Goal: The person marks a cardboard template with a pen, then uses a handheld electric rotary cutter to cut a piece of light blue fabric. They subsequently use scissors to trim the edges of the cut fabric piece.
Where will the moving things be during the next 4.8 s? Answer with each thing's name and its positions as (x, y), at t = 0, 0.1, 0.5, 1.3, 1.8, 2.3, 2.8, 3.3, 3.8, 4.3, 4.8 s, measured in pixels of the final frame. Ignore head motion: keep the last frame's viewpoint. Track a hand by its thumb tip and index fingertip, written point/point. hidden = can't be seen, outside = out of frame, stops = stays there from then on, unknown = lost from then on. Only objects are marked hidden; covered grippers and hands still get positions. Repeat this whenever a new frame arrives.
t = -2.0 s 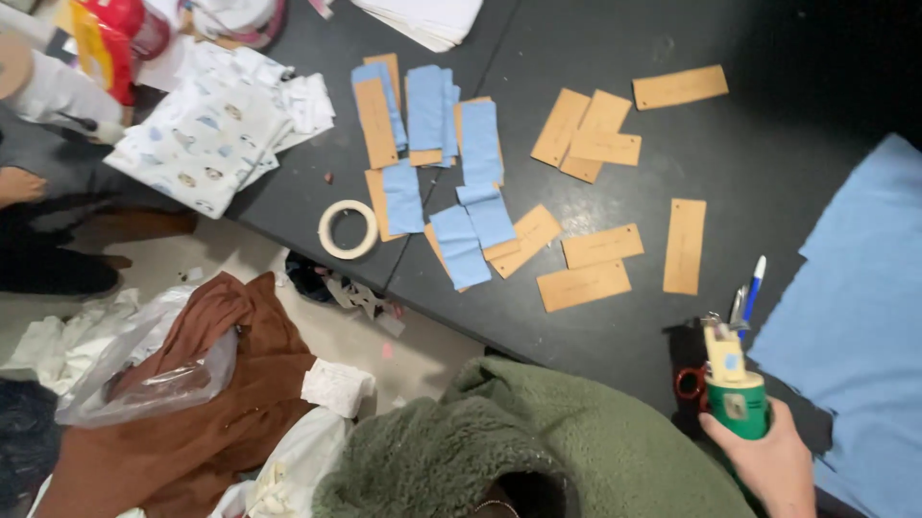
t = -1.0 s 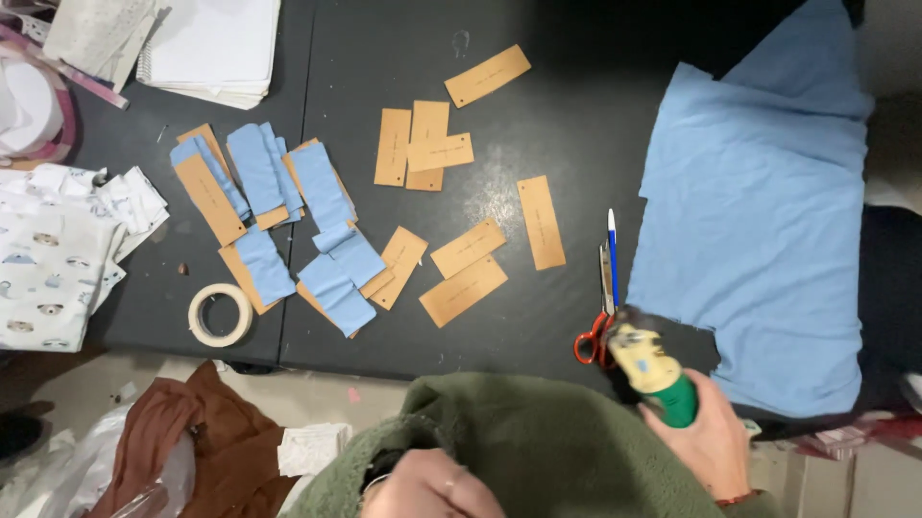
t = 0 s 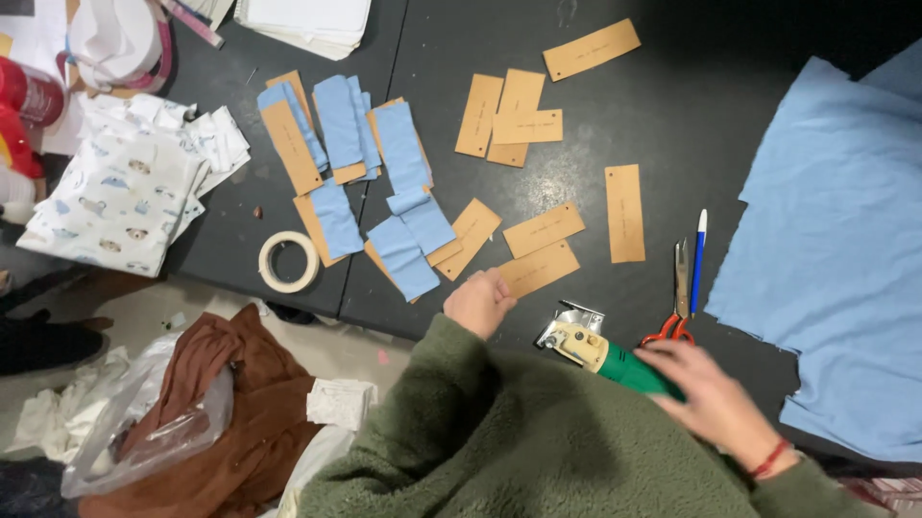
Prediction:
blue pen with white cap: (699, 262) (699, 262) (682, 266) (701, 256) (718, 275) (807, 297) outside (877, 297) (875, 295) outside (863, 320)
brown cardboard template: (516, 115) (516, 115) (516, 115) (516, 115) (516, 115) (528, 83) (916, 238) (852, 282) (872, 273) (855, 274) (848, 271)
left hand: (511, 303)/(501, 296) (514, 305)/(503, 297) (506, 286)/(481, 257) (497, 267)/(477, 225) (477, 207)/(469, 192) (491, 147)/(470, 116) (739, 263)/(725, 245) (727, 284)/(744, 275) (732, 300)/(754, 290) (714, 311)/(741, 294) (711, 311)/(739, 296)
right hand: (658, 385)/(645, 342) (691, 338)/(691, 320) (675, 265)/(708, 262) (698, 278)/(705, 270) (701, 283)/(700, 277) (755, 306)/(759, 298) (798, 295)/(793, 282) (762, 310)/(770, 305) (757, 304)/(766, 306) (787, 326)/(780, 323) (742, 324)/(737, 319)

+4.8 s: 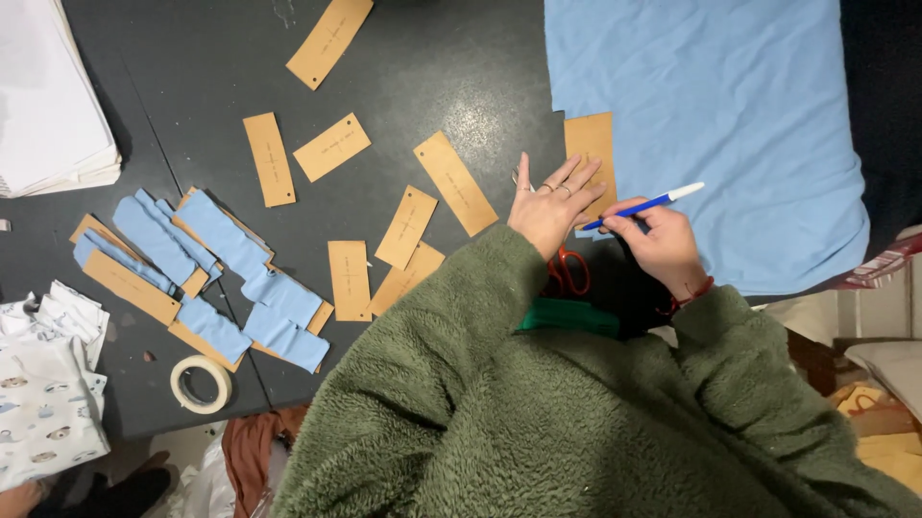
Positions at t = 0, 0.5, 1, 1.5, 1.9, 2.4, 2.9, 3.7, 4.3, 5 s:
green and cream electric rotary cutter: (553, 317) (553, 317) (553, 317) (553, 317) (553, 317) (553, 317) (553, 317) (553, 317) (566, 272) (573, 276)
blue pen with white cap: (644, 206) (681, 194) (637, 173) (665, 273) (690, 222) (685, 189) (632, 118) (708, 160) hidden hidden
brown cardboard template: (591, 168) (589, 167) (588, 172) (594, 173) (595, 177) (593, 182) (594, 186) (607, 162) (294, 260) (309, 285)
left hand: (583, 216)/(599, 186) (578, 212)/(596, 188) (596, 208)/(596, 130) (601, 209)/(600, 132) (599, 191)/(593, 121) (594, 199)/(592, 134) (593, 193)/(587, 140) (596, 122)/(580, 104) (228, 285)/(190, 279) (229, 312)/(224, 310)
right hand: (613, 217)/(609, 212) (649, 203)/(646, 199) (624, 167)/(626, 144) (650, 253)/(644, 238) (673, 211)/(670, 188) (666, 168)/(657, 151) (597, 125)/(593, 119) (646, 242)/(674, 238) (591, 287)/(557, 249) (584, 302)/(563, 252)

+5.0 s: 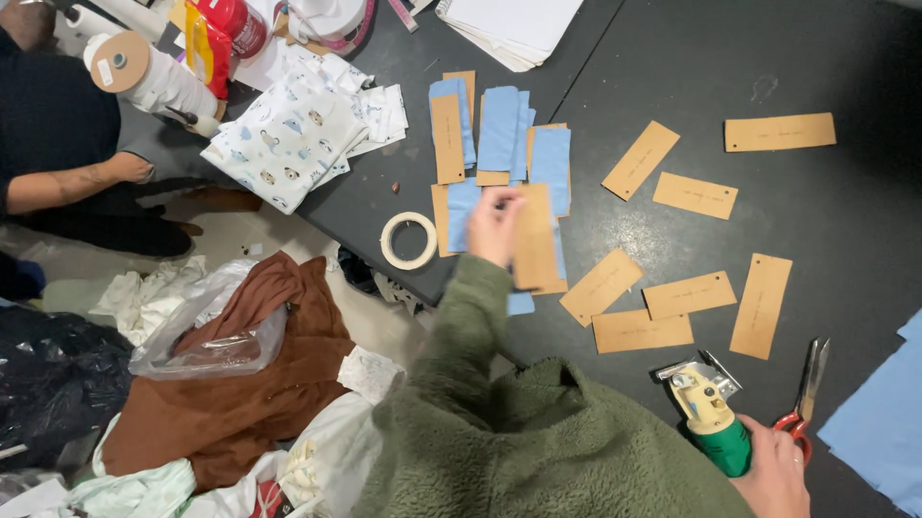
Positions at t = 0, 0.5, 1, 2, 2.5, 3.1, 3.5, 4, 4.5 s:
green and cream electric rotary cutter: (719, 439) (720, 435) outside outside (912, 516) outside outside outside outside
brown cardboard template: (533, 236) (460, 218) (507, 228) stops
left hand: (520, 201)/(514, 195) (463, 227)/(468, 203) (752, 366)/(758, 363) (839, 452)/(873, 446) (822, 453)/(858, 449) (825, 451)/(855, 448) (825, 449)/(849, 448) (824, 452)/(844, 450) (813, 464)/(841, 466)
right hand: (713, 465)/(743, 417) (710, 458)/(742, 414) outside outside (867, 501)/(879, 505) (896, 471)/(905, 477) (910, 454)/(919, 463) outside outside

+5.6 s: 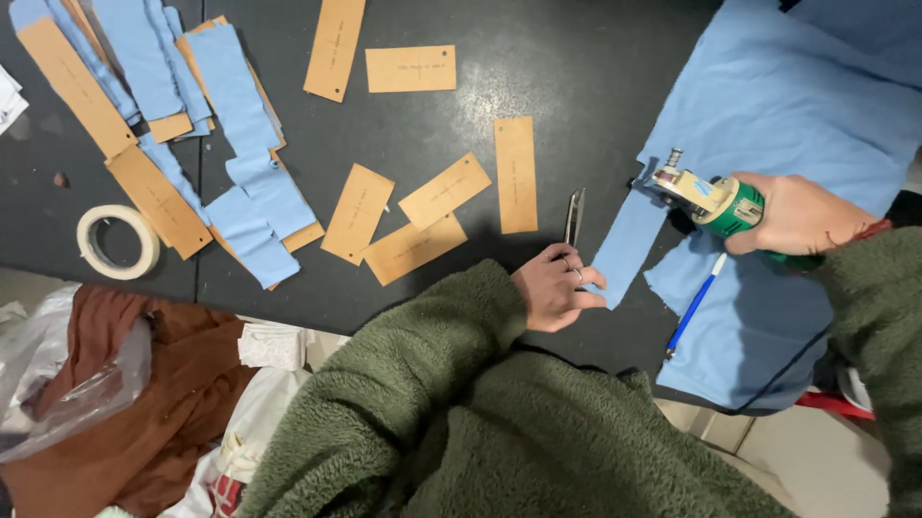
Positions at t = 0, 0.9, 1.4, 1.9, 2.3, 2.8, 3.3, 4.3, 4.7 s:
green and cream electric rotary cutter: (735, 209) (711, 194) (744, 227) (762, 279) (737, 304) (715, 305) (703, 303) (766, 311) (754, 288)
small light blue fabric strip: (628, 248) (618, 242) (629, 247) (669, 215) (655, 214) (641, 241) (631, 231) (581, 247) (547, 264)
left hand: (575, 306)/(600, 303) (572, 303)/(597, 299) (580, 305)/(597, 303) (681, 240)/(667, 196) (663, 219)/(649, 202) (663, 246)/(653, 232) (648, 231)/(639, 223) (575, 273)/(588, 239) (546, 296)/(555, 255)
right hand: (722, 249)/(721, 207) (698, 235)/(697, 186) (722, 267)/(729, 202) (737, 308)/(753, 254) (718, 330)/(730, 281) (698, 322)/(707, 285) (685, 320)/(701, 282) (721, 321)/(796, 322) (574, 283)/(593, 271)

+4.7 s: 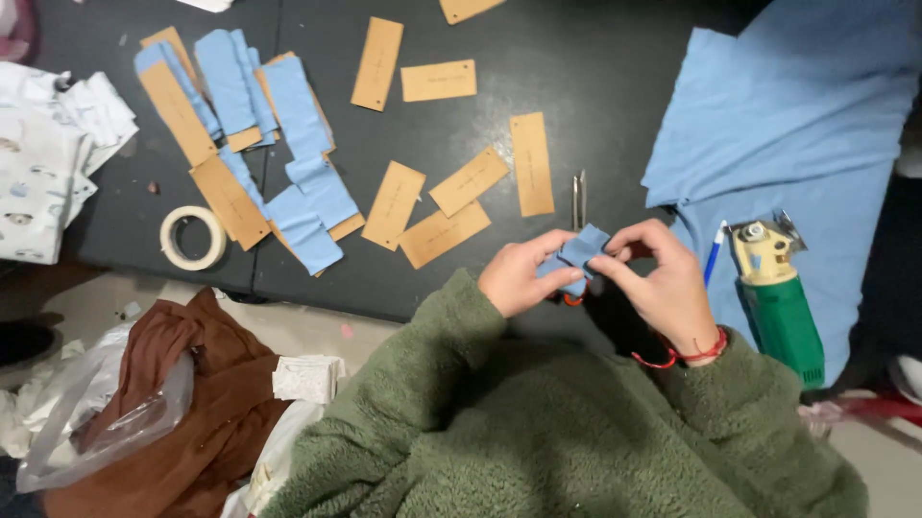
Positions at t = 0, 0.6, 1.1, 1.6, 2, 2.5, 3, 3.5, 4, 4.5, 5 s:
red-handled scissors: (578, 223) (578, 223) (578, 223) (572, 242) (566, 262) (514, 343) (504, 336) (483, 325) (472, 325) (589, 251) (656, 260)
small light blue fabric strip: (576, 255) (551, 257) (552, 268) (518, 266) (504, 265) (495, 269) (491, 272) (488, 272) (493, 269) (493, 269) (543, 265)
left hand: (578, 274)/(583, 242) (558, 276)/(561, 241) (557, 280)/(560, 251) (490, 289)/(485, 283) (485, 310)/(482, 309) (479, 312)/(481, 315) (477, 317)/(479, 324) (476, 319)/(476, 326) (465, 337)/(465, 338) (337, 275)/(332, 267) (534, 273)/(524, 255)
right hand: (602, 262)/(617, 252) (574, 259)/(584, 247) (576, 253)/(574, 231) (569, 270)/(594, 255) (596, 301)/(597, 270) (567, 375)/(553, 377) (541, 379)/(531, 358) (520, 358)/(510, 344) (511, 357)/(503, 342) (612, 279)/(619, 251) (667, 292)/(680, 275)

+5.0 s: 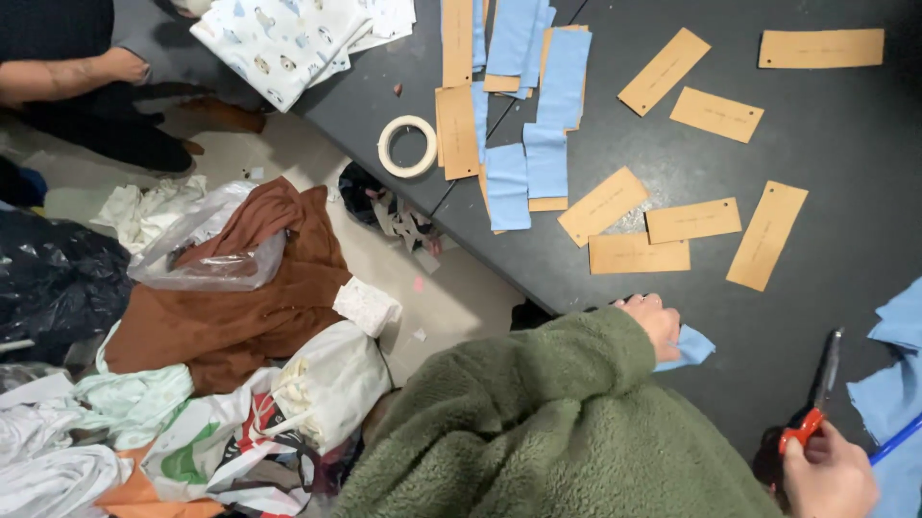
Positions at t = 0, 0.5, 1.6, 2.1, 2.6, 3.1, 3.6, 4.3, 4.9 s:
green and cream electric rotary cutter: hidden hidden outside (708, 404) (697, 437) stops
blue pen with white cap: (896, 439) (896, 439) (896, 439) (896, 439) (883, 444) outside outside (845, 448) (838, 444)
red-handled scissors: (814, 407) (804, 391) (832, 426) stops
brown cardboard template: (693, 220) (693, 220) (693, 220) (693, 220) (693, 220) (693, 220) (693, 220) (693, 220) (677, 235)
large light blue fabric sheet: (893, 388) (893, 388) (893, 388) (893, 388) (893, 388) outside outside outside outside
small light blue fabric strip: (683, 348) (584, 221) (464, 142) stops
left hand: (666, 351)/(663, 327) (583, 230)/(574, 213) (593, 174)/(615, 132) (714, 257)/(735, 249) (781, 454)/(827, 425) (803, 456)/(831, 444) (802, 464)/(821, 459) (693, 354)/(693, 351) (668, 238)/(667, 224)
right hand: (794, 441)/(820, 432) (786, 412)/(818, 407) (899, 485)/outside (712, 417)/(764, 396) (868, 458)/(901, 457) outside outside (830, 431)/(826, 420) (819, 422)/(818, 423)

